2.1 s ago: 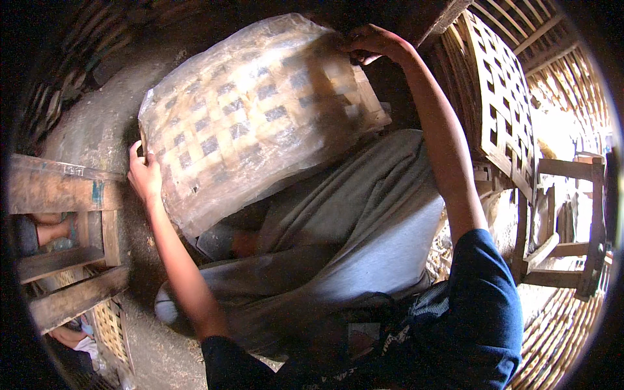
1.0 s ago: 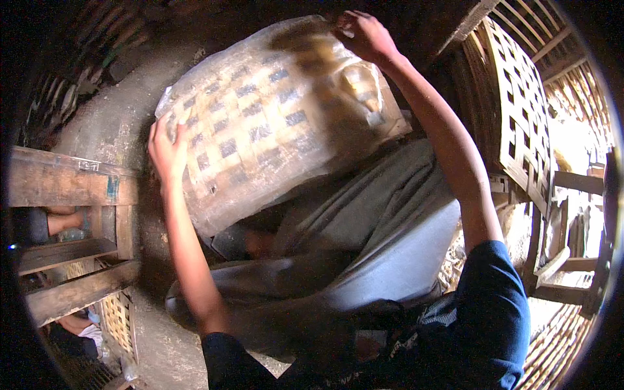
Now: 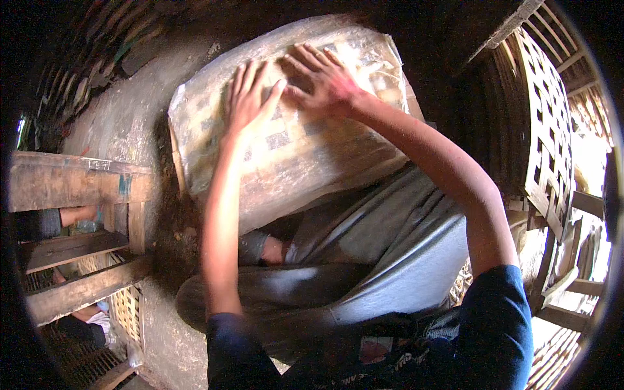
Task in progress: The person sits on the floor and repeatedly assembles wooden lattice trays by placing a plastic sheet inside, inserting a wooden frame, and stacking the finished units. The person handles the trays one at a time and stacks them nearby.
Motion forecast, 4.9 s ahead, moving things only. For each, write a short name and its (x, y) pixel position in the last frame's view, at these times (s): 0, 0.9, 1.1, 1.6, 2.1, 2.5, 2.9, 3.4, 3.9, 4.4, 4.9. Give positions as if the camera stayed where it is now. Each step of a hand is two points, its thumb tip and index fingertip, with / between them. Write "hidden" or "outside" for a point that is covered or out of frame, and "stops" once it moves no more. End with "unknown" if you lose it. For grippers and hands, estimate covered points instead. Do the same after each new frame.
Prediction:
translucent plastic sheet: (288, 125) (293, 125) (293, 120) (296, 122) (290, 123) (294, 120) (288, 127) (290, 127) (292, 123) (290, 128) (293, 137)
left hand: (284, 82)/(267, 56) (284, 103)/(263, 73) (244, 108)/(224, 84) (254, 64)/(237, 46) (200, 109)/(180, 92) (259, 148)/(243, 114) (211, 161)/(195, 137) (281, 192)/(268, 148) (265, 194)/(264, 177) (265, 194)/(264, 183) (262, 193)/(263, 174)
right hand: (290, 84)/(296, 46) (283, 106)/(292, 61) (306, 78)/(326, 37) (252, 66)/(263, 31) (330, 36)/(354, 4) (294, 161)/(297, 106) (378, 80)/(410, 54) (303, 180)/(290, 131) (320, 175)/(308, 152) (320, 178)/(307, 160) (315, 170)/(299, 158)

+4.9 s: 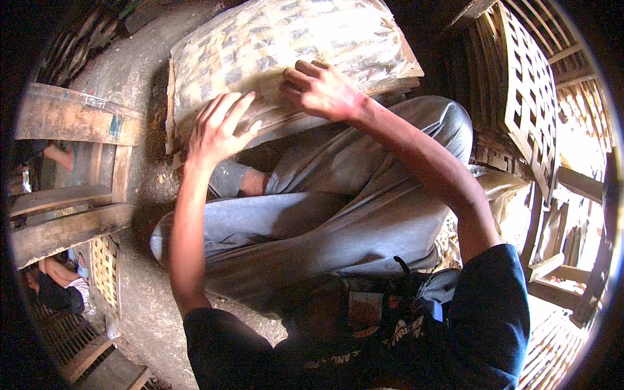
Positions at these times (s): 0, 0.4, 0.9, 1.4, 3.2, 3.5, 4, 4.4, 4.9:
left hand: (248, 118)/(252, 96) (211, 126)/(222, 97) (188, 135)/(203, 105) (186, 138)/(197, 114) (208, 165)/(209, 128) (193, 150)/(198, 117) (168, 140)/(181, 105) (177, 136)/(191, 106) (200, 151)/(203, 117)
right hand: (301, 99)/(287, 87) (303, 94)/(287, 77) (338, 84)/(329, 49) (353, 89)/(343, 47) (368, 104)/(339, 63) (368, 91)/(339, 53) (362, 65)/(346, 37) (359, 73)/(337, 43) (365, 99)/(339, 62)

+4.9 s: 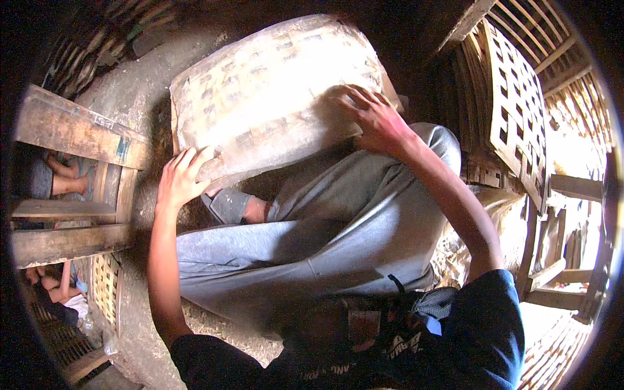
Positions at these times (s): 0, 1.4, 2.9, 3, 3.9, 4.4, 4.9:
woven wooden lattice tray: (517, 109) (517, 109) (517, 109) (517, 109) (522, 109) (591, 124) hidden
left hand: (204, 180)/(207, 147) (178, 99)/(160, 90) (189, 115)/(171, 102) (188, 116)/(170, 102) (192, 119)/(173, 102) (184, 115)/(168, 98) (210, 98)/(200, 77)
right hand: (358, 130)/(333, 96) (310, 58)/(331, 31) (348, 58)/(369, 27) (367, 88)/(391, 42) (522, 159)/(531, 141) unknown

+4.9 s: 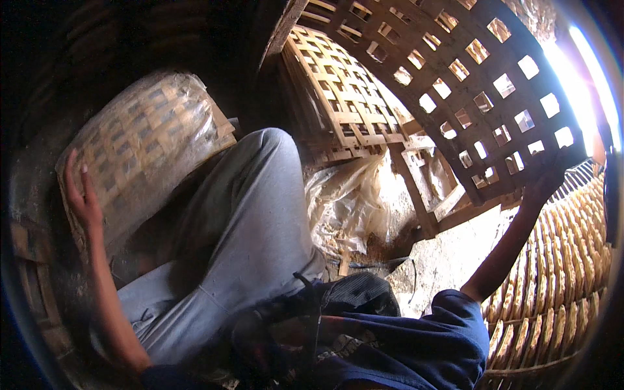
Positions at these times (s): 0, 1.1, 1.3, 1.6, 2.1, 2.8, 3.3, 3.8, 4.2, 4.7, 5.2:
woven wooden lattice tray: (466, 88) (422, 107) (423, 110) (422, 108) (416, 113) (413, 117) (413, 117) (416, 122) stops
left hand: (84, 168)/(74, 150) (99, 169)/(93, 152) (100, 169)/(94, 153) (117, 154)/(111, 135) (424, 83)/(417, 83) (435, 77)/(434, 81) (437, 82)/(433, 64) (438, 81)/(440, 75) (443, 84)/(441, 82) (435, 92)/(436, 82) (448, 99)/(448, 93)
right hand: (556, 151)/(548, 147) (495, 148)/(483, 146) (493, 145)/(479, 145) (478, 144)/(467, 145) (453, 151)/(442, 154) (446, 158)/(436, 161) (449, 164)/(435, 168) (451, 167)/(440, 168) (450, 165)/(437, 167) (455, 162)/(440, 164) (452, 164)/(441, 165)

